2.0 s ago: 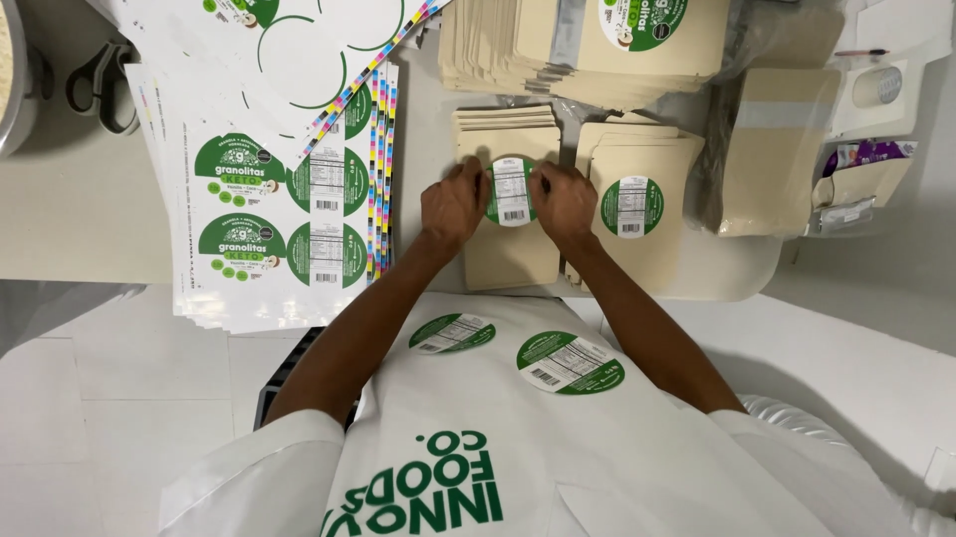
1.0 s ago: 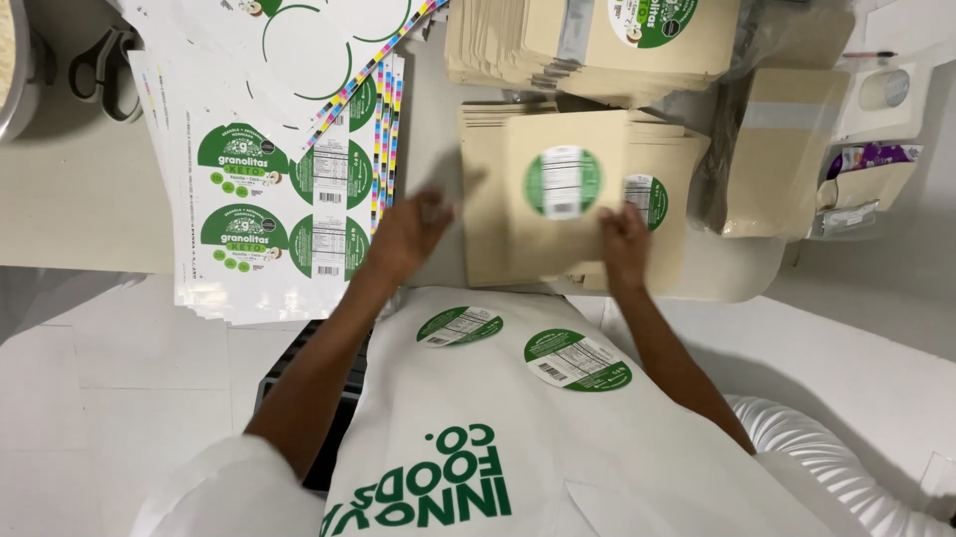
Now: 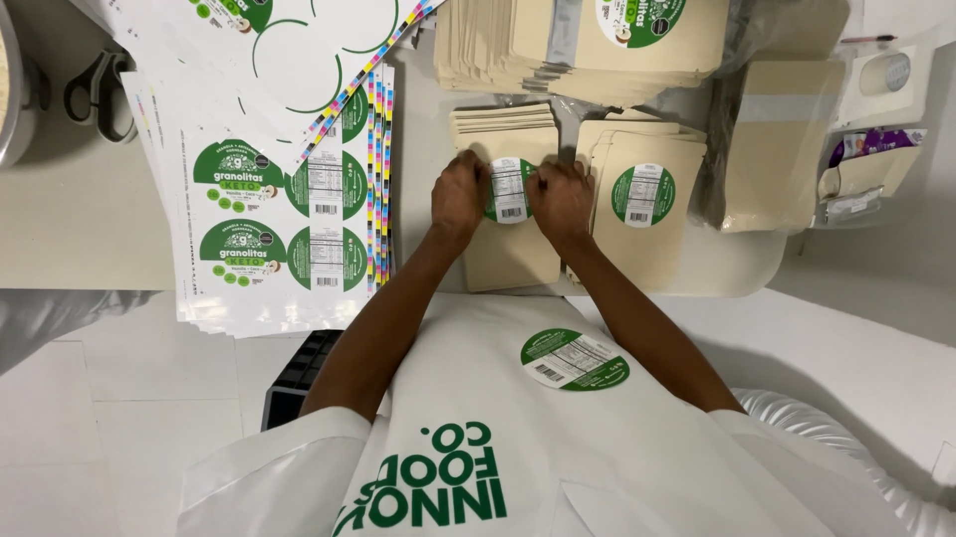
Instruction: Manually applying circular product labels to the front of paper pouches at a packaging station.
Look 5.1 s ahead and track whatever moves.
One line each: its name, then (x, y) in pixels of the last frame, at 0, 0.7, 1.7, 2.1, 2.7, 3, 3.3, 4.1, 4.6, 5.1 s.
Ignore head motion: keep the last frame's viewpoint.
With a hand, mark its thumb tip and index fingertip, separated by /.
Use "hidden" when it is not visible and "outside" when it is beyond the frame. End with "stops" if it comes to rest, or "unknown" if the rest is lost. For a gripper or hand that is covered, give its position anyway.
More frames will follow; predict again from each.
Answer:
tan paper pouch: (509, 209) (516, 216) (643, 211) (643, 211) (643, 211) hidden hidden hidden hidden hidden
tan paper pouch: hidden hidden (509, 209) (509, 209) (529, 213) (654, 212) stops
round green nutrition label: (508, 189) (514, 198) (641, 191) (641, 191) (641, 191) hidden hidden hidden hidden hidden
round green nutrition label: (574, 359) (574, 359) (512, 198) (507, 195) (530, 201) (652, 195) stops
round green nutrition label: (327, 258) (327, 258) (327, 258) (327, 258) (327, 258) (327, 258) (327, 258) (397, 235) (388, 255) (528, 352)
round green nutrition label: (326, 183) (326, 183) (326, 183) (326, 183) (326, 183) (326, 183) (326, 183) (326, 183) (326, 183) (363, 220)
round green nutrition label: (348, 112) (348, 112) (348, 112) (348, 112) (348, 112) (348, 112) (348, 112) (348, 112) (361, 102) (366, 140)
white sheet of green labels: (281, 188) (281, 188) (281, 188) (281, 188) (281, 188) (281, 188) (292, 189) (329, 203) (344, 198) (313, 252)
left hand: (484, 170)/(481, 172) (477, 159)/(470, 145) (486, 175)/(485, 181) (478, 164)/(468, 144) (472, 183)/(459, 160) (384, 280)/(328, 252) (367, 287)/(360, 282) (402, 271)/(403, 261) (316, 304)/(321, 325) (382, 268)/(379, 238)
right hand: (534, 170)/(541, 188) (534, 230)/(576, 191) (540, 171)/(542, 193) (530, 171)/(554, 155) (566, 204)/(581, 193) (693, 199)/(714, 188) (601, 202)/(599, 190) (410, 268)/(410, 264) (456, 248)/(460, 245) (381, 267)/(376, 246)

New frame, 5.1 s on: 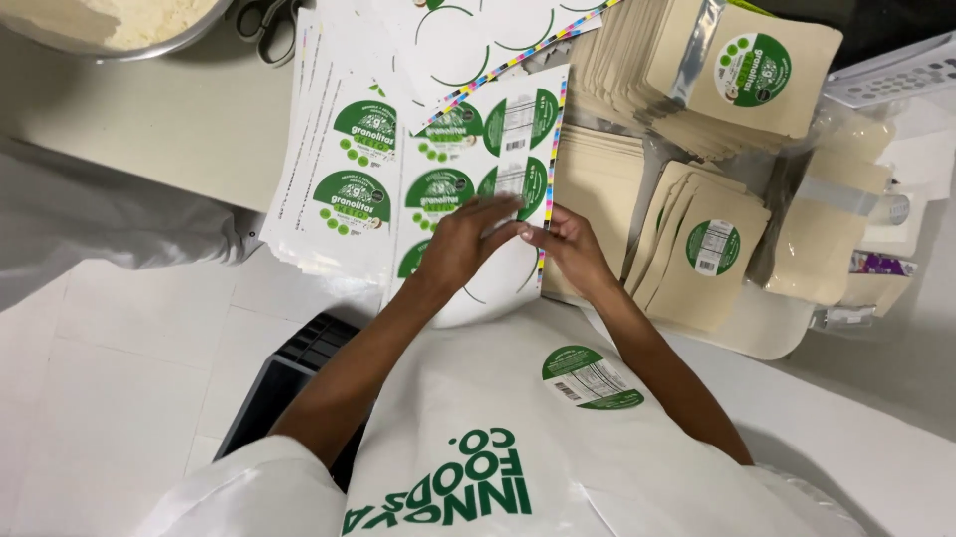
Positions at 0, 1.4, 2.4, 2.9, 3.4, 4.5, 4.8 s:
tan paper pouch: (595, 209) (595, 209) (595, 209) (595, 209) (595, 209) (620, 216) (704, 248)
round green nutrition label: (512, 185) (481, 348) (481, 348) (481, 348) (481, 348) (481, 348) (496, 342)
round green nutrition label: (521, 122) (588, 117) (333, 147) (515, 174) (595, 219) (620, 209) (708, 230)
white sheet of green labels: (475, 197) (551, 180) (468, 2) outside stops
left hand: (528, 228)/(528, 202) (588, 159)/(593, 138) (288, 182)/(296, 171) (540, 217)/(543, 194) (580, 195)/(564, 205) (577, 182)/(572, 163) (544, 288)/(534, 298)
right hand: (519, 230)/(517, 211) (590, 152)/(585, 156) (501, 65)/(511, 75) (538, 150)/(531, 175) (628, 203)/(627, 228) (646, 232)/(649, 240) (740, 258)/(758, 263)

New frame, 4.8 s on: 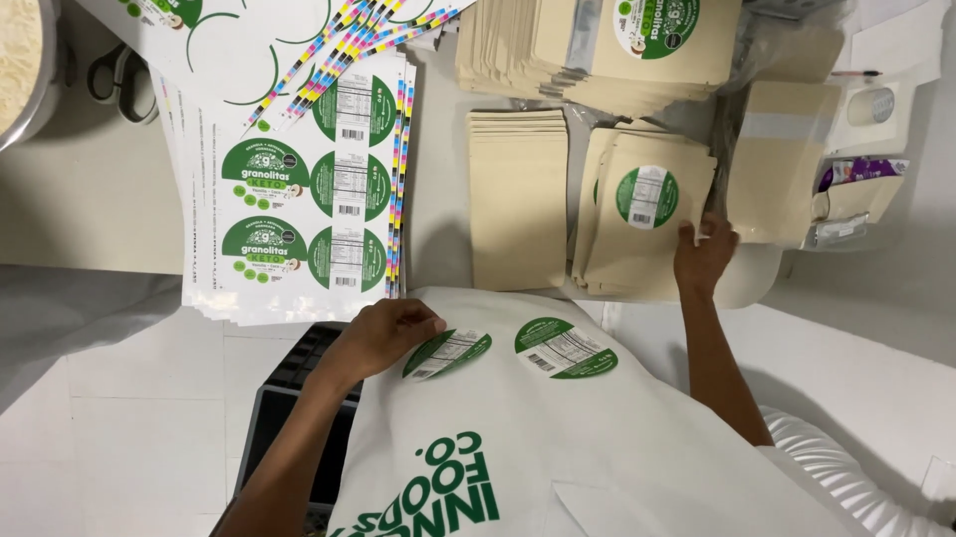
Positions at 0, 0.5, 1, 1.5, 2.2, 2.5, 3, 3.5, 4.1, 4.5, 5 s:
tan paper pouch: (518, 210) (518, 210) (518, 210) (518, 210) (641, 203) (643, 214) (643, 214) (643, 214) hidden hidden hidden
tan paper pouch: hidden hidden hidden hidden (519, 208) (519, 208) (519, 208) (519, 208) (632, 197) (613, 261) (613, 261)
round green nutrition label: (566, 348) (566, 348) (566, 348) (566, 348) (568, 346) (547, 242) (519, 195) (519, 196) (639, 182) (638, 211) (638, 211)
round green nutrition label: (447, 354) (473, 244) (521, 204) (519, 200) (636, 186) (638, 194) (638, 194) (638, 194) hidden hidden hidden
left hand: (445, 323)/(444, 329) (442, 222)/(439, 214) (498, 183)/(493, 183) (484, 166)/(489, 144) (567, 316)/(556, 310) (522, 218)/(523, 211) (501, 177)/(498, 174) (479, 159)/(490, 139) (388, 251)/(335, 204) (386, 303)/(345, 260) (376, 300)/(371, 300)
right hand: (684, 221)/(703, 224) (559, 202)/(536, 222) (546, 173)/(554, 193) (505, 210)/(501, 186) (671, 218)/(681, 208) (620, 183)/(585, 206) (534, 168)/(543, 186) (521, 222)/(499, 202) (675, 215)/(684, 211) (557, 205)/(560, 195) (440, 255)/(441, 252)

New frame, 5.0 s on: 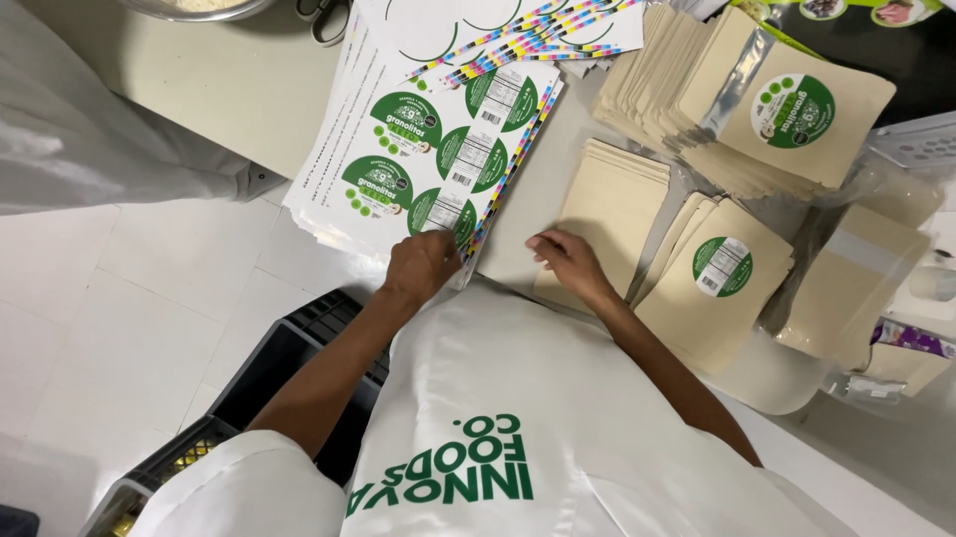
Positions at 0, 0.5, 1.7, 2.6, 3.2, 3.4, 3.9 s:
round green nutrition label: (442, 218) (524, 210) (574, 342) stops
round green nutrition label: (472, 158) (530, 152) (531, 165) (477, 329) (481, 316) stops
round green nutrition label: (500, 98) (532, 88) (537, 99) (564, 107) (583, 67) (585, 56) (602, 31)
white sheet of green labels: (435, 146) (489, 158) (495, 178) (524, 184) (560, 161) (566, 151) (574, 146)
left hand: (456, 261)/(450, 260) (530, 247)/(536, 228) (548, 213)/(548, 186) (480, 316)/(477, 274) (582, 121)/(594, 105) (585, 108)/(595, 88) (589, 69)/(598, 50)
right hand: (532, 240)/(530, 241) (535, 240)/(532, 235) (541, 223)/(540, 198) (564, 171)/(568, 170) (594, 123)/(587, 121) (595, 107)/(586, 107) (607, 74)/(595, 82)

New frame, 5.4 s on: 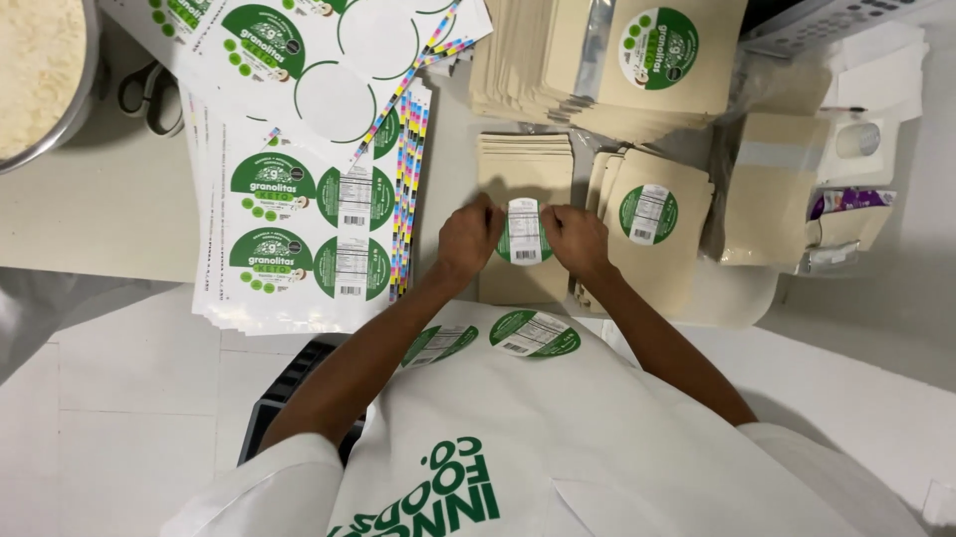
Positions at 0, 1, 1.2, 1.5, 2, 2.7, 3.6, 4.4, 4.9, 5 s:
tan paper pouch: (524, 227) (537, 236) (558, 220) (653, 235) (657, 233) (657, 233) hidden hidden hidden hidden
round green nutrition label: (535, 333) (535, 333) (535, 333) (538, 320) (529, 213) (526, 211) (659, 218) stops
round green nutrition label: (439, 345) (439, 345) (439, 345) (439, 345) (439, 345) (439, 345) (463, 243) (522, 212) (531, 215) (535, 204)
round green nutrition label: (524, 231) (532, 217) (556, 209) (650, 222) (654, 220) (654, 220) hidden hidden hidden hidden
left hand: (502, 208)/(492, 217) (504, 183)/(506, 170) (483, 202)/(483, 171) (538, 294)/(534, 288) (518, 194)/(509, 203) (488, 172)/(492, 160) (447, 214)/(442, 213) (496, 188)/(493, 169) (506, 176)/(505, 164) (500, 162)/(498, 147)
right hand: (545, 205)/(552, 236) (544, 254)/(556, 213) (592, 230)/(593, 238) (687, 240)/(710, 235) (561, 190)/(567, 216) (506, 255)/(497, 224) (590, 218)/(578, 227) (556, 190)/(568, 200) (569, 238)/(600, 205) (582, 231)/(584, 229)

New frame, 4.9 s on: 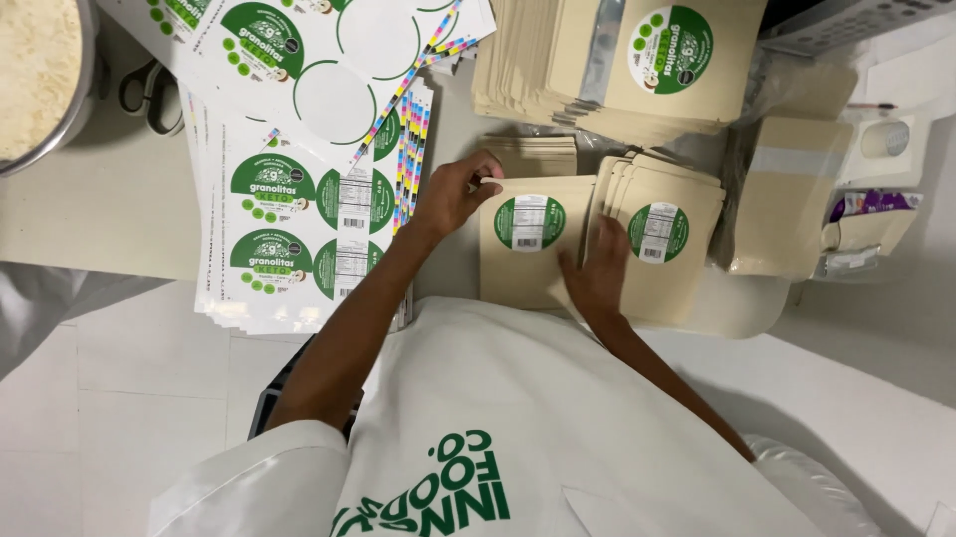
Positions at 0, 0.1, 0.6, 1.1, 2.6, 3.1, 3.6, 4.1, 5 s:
tan paper pouch: (532, 242) (536, 228) (659, 237) (649, 249) stops
round green nutrition label: (529, 222) (533, 212) (661, 218) (650, 231) stops
round green nutrition label: (350, 268) (350, 268) (350, 268) (350, 268) (402, 266) (373, 250) (522, 402) stops
round green nutrition label: (356, 198) (356, 198) (356, 198) (356, 198) (384, 205) (389, 181) (395, 196) (393, 227) (407, 408)
white sheet of green labels: (321, 49) (321, 49) (317, 35) (268, 110) stops
white sheet of green labels: (311, 198) (311, 198) (311, 198) (320, 224) (350, 222) (356, 207) (358, 215) (363, 237) (365, 245)
left hand: (501, 186)/(499, 174) (493, 174)/(491, 159) (340, 107)/(308, 49) (405, 316)/(376, 254) (404, 285)/(402, 277) (330, 272)/(343, 267) (464, 367)/(479, 348) (362, 244)/(366, 236) (378, 212)/(360, 157)
right hand: (566, 248)/(597, 217) (579, 242)/(582, 239) (707, 244)/(720, 236) (528, 219)/(526, 211) (419, 298)/(417, 282) (448, 265)/(458, 266) (425, 234)/(423, 219) (417, 265)/(408, 246) (388, 225)/(381, 195)

